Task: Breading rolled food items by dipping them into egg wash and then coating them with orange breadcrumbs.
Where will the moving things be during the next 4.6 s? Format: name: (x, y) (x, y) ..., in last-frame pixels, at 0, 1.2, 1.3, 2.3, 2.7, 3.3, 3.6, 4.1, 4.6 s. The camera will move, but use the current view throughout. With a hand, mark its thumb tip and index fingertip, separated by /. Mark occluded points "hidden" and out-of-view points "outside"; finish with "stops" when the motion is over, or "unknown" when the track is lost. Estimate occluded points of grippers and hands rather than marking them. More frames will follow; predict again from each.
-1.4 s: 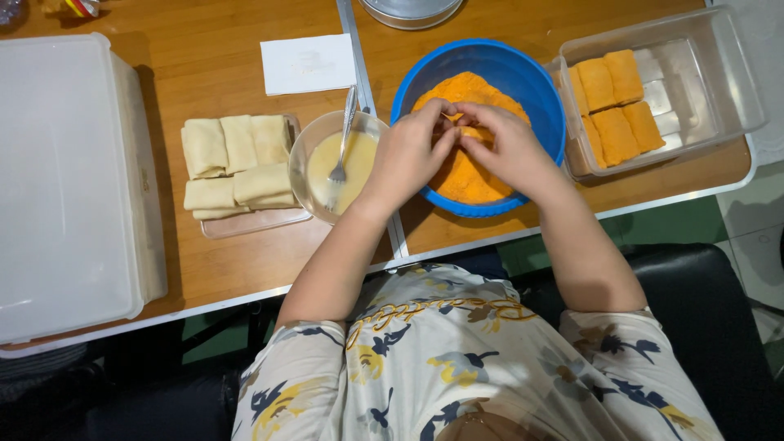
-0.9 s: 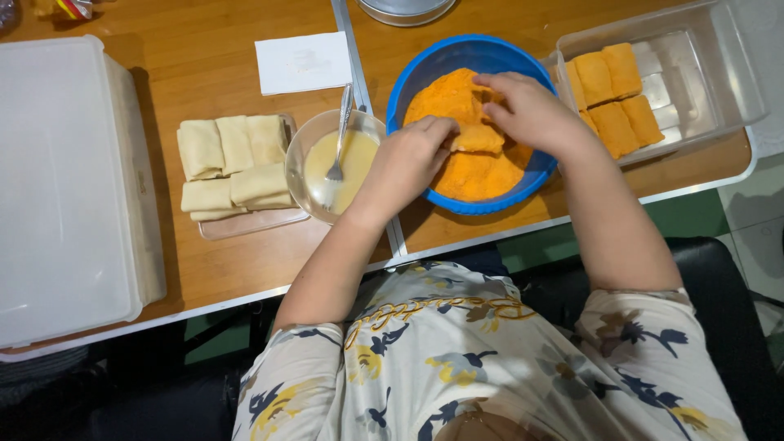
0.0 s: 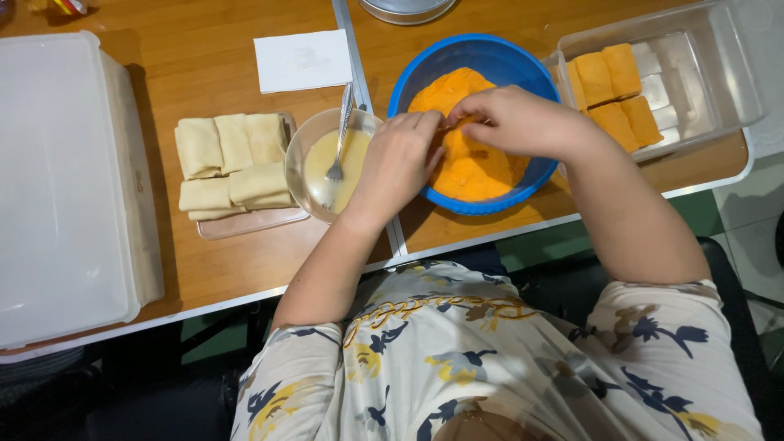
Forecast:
orange breadcrumb-coated roll: (466, 138) (464, 138) (464, 138) (464, 139) (464, 140) (474, 140) (476, 136) (475, 145) (480, 96)
left hand: (442, 151)/(440, 126) (442, 143)/(457, 125) (447, 142)/(453, 127) (450, 153)/(455, 127) (447, 145)/(451, 128) (437, 152)/(452, 134) (457, 121)/(457, 112) (464, 148)/(457, 125) (473, 115)/(468, 85)
right hand: (467, 138)/(456, 124) (457, 155)/(453, 123) (457, 154)/(454, 123) (458, 152)/(459, 122) (464, 150)/(465, 115) (469, 110)/(464, 94) (477, 119)/(474, 122) (480, 151)/(467, 137) (481, 121)/(475, 93)

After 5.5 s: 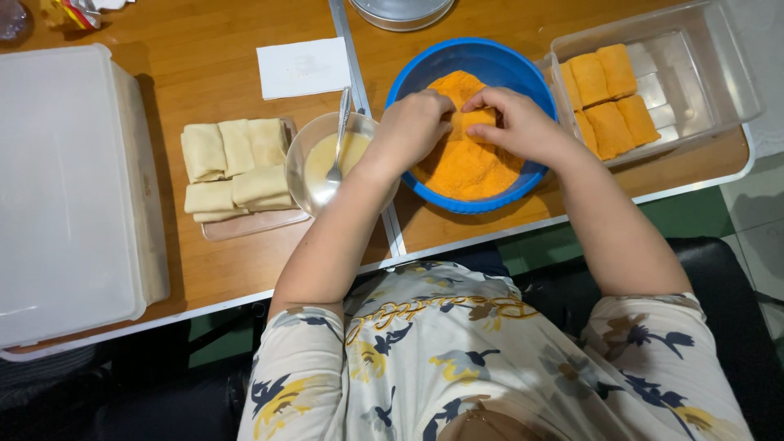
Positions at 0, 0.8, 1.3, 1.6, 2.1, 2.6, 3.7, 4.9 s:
left hand: (448, 124)/(448, 116) (456, 132)/(455, 107) (457, 126)/(453, 102) (459, 124)/(454, 103) (457, 130)/(453, 106) (456, 133)/(460, 96) (451, 120)/(462, 86) (478, 131)/(482, 93)
right hand: (471, 133)/(467, 111) (478, 134)/(474, 113) (478, 128)/(476, 104) (479, 126)/(476, 102) (479, 125)/(470, 108) (475, 130)/(468, 105) (465, 135)/(463, 103) (488, 129)/(491, 102)

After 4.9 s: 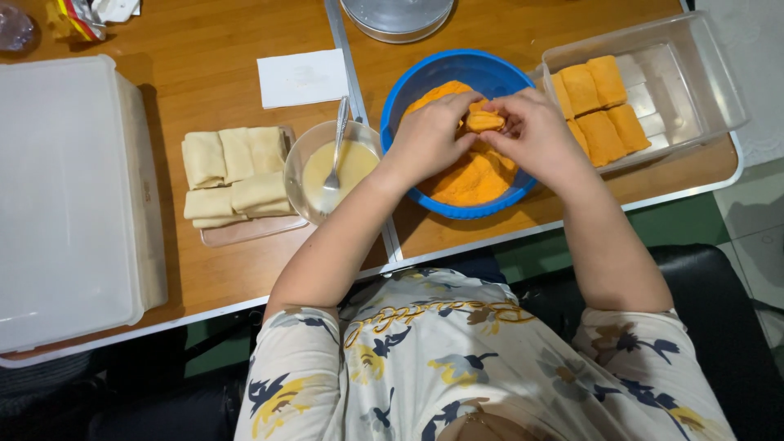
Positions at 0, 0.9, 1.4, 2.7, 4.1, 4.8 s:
orange breadcrumb-coated roll: (483, 121) (460, 125) (458, 125) (467, 127) (486, 138) (478, 150)
left hand: (475, 136)/(479, 99) (462, 149)/(456, 125) (467, 145)/(462, 115) (466, 150)/(466, 118) (474, 148)/(475, 91) (469, 165)/(475, 137)
right hand: (486, 135)/(489, 108) (481, 125)/(479, 112) (465, 129)/(469, 105) (487, 108)/(477, 108) (485, 146)/(480, 123) (497, 133)/(481, 129)

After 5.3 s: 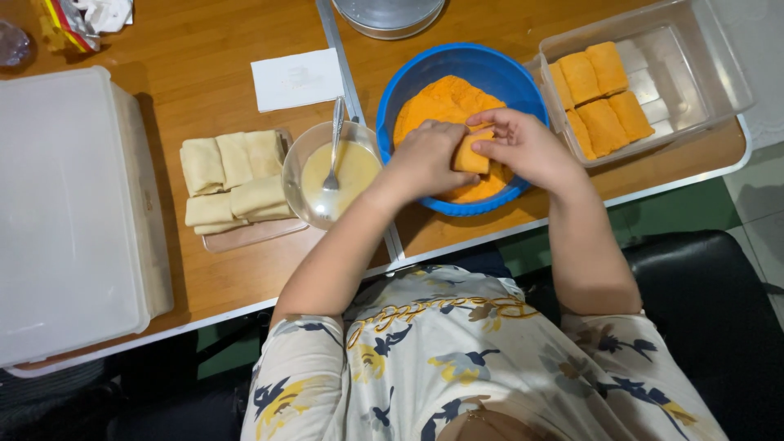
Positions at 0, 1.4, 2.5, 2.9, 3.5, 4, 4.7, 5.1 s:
orange breadcrumb-coated roll: (473, 151) (458, 148) (457, 145) (457, 147) (455, 150) (451, 150) (456, 150) (456, 145)
left hand: (471, 176)/(465, 134) (450, 168)/(448, 139) (441, 161)/(443, 128) (437, 160)/(442, 135) (438, 161)/(443, 138) (442, 170)/(440, 134) (443, 167)/(442, 139) (447, 163)/(443, 135)
right hand: (476, 146)/(471, 124) (476, 155)/(473, 133) (477, 154)/(476, 130) (480, 157)/(476, 131) (481, 141)/(477, 129) (460, 162)/(454, 135) (446, 124)/(444, 102) (456, 122)/(454, 118)

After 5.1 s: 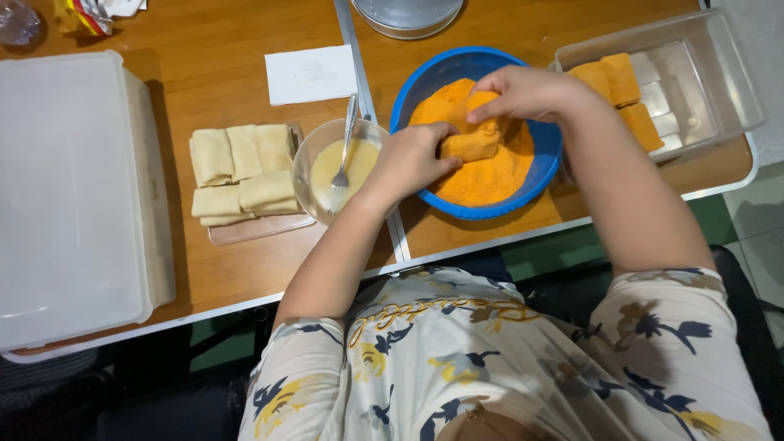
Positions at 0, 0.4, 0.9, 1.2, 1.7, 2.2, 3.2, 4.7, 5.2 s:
orange breadcrumb-coated roll: (469, 146) (472, 142) (474, 140) (474, 141) (469, 149) (474, 142) (483, 133) (479, 112) (488, 107)
left hand: (459, 163)/(456, 135) (463, 159)/(449, 139) (463, 159)/(449, 139) (463, 160)/(452, 137) (461, 166)/(462, 140) (467, 151)/(472, 125) (475, 151)/(472, 106) (472, 152)/(455, 84) (466, 104)/(476, 107)
right hand: (468, 122)/(467, 118) (468, 130)/(461, 117) (495, 114)/(478, 103) (497, 111)/(487, 106) (499, 154)/(484, 132) (476, 162)/(475, 123) (481, 149)/(478, 119) (496, 118)/(493, 91) (507, 107)/(509, 83)

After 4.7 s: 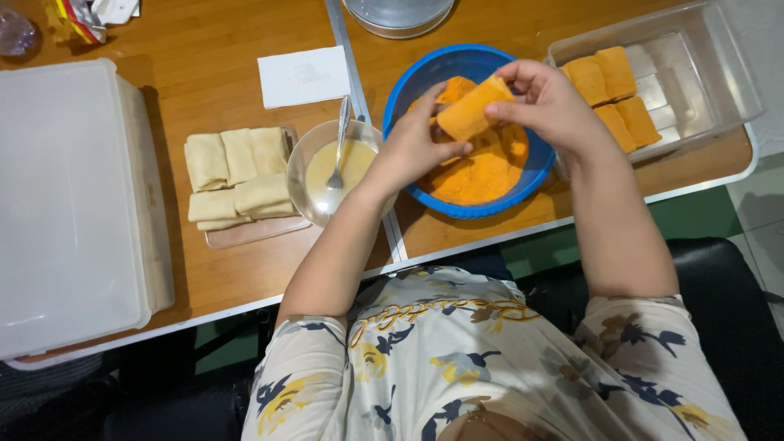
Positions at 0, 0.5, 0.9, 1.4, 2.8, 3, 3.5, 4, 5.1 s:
orange breadcrumb-coated roll: (474, 109) (482, 103) (484, 113) (483, 125) (477, 121) (474, 118) (471, 112) (472, 114) (658, 90)
left hand: (468, 149)/(449, 81) (460, 101)/(471, 104) (466, 112)/(477, 112) (469, 127)/(470, 106) (454, 125)/(443, 94) (455, 120)/(443, 93) (462, 109)/(454, 94) (465, 103)/(462, 114) (641, 73)/(634, 90)
right hand: (491, 114)/(488, 87) (502, 103)/(503, 79) (504, 116)/(503, 90) (500, 126)/(500, 102) (482, 133)/(477, 114) (477, 132)/(473, 110) (470, 124)/(470, 102) (476, 122)/(474, 102) (669, 82)/(668, 87)

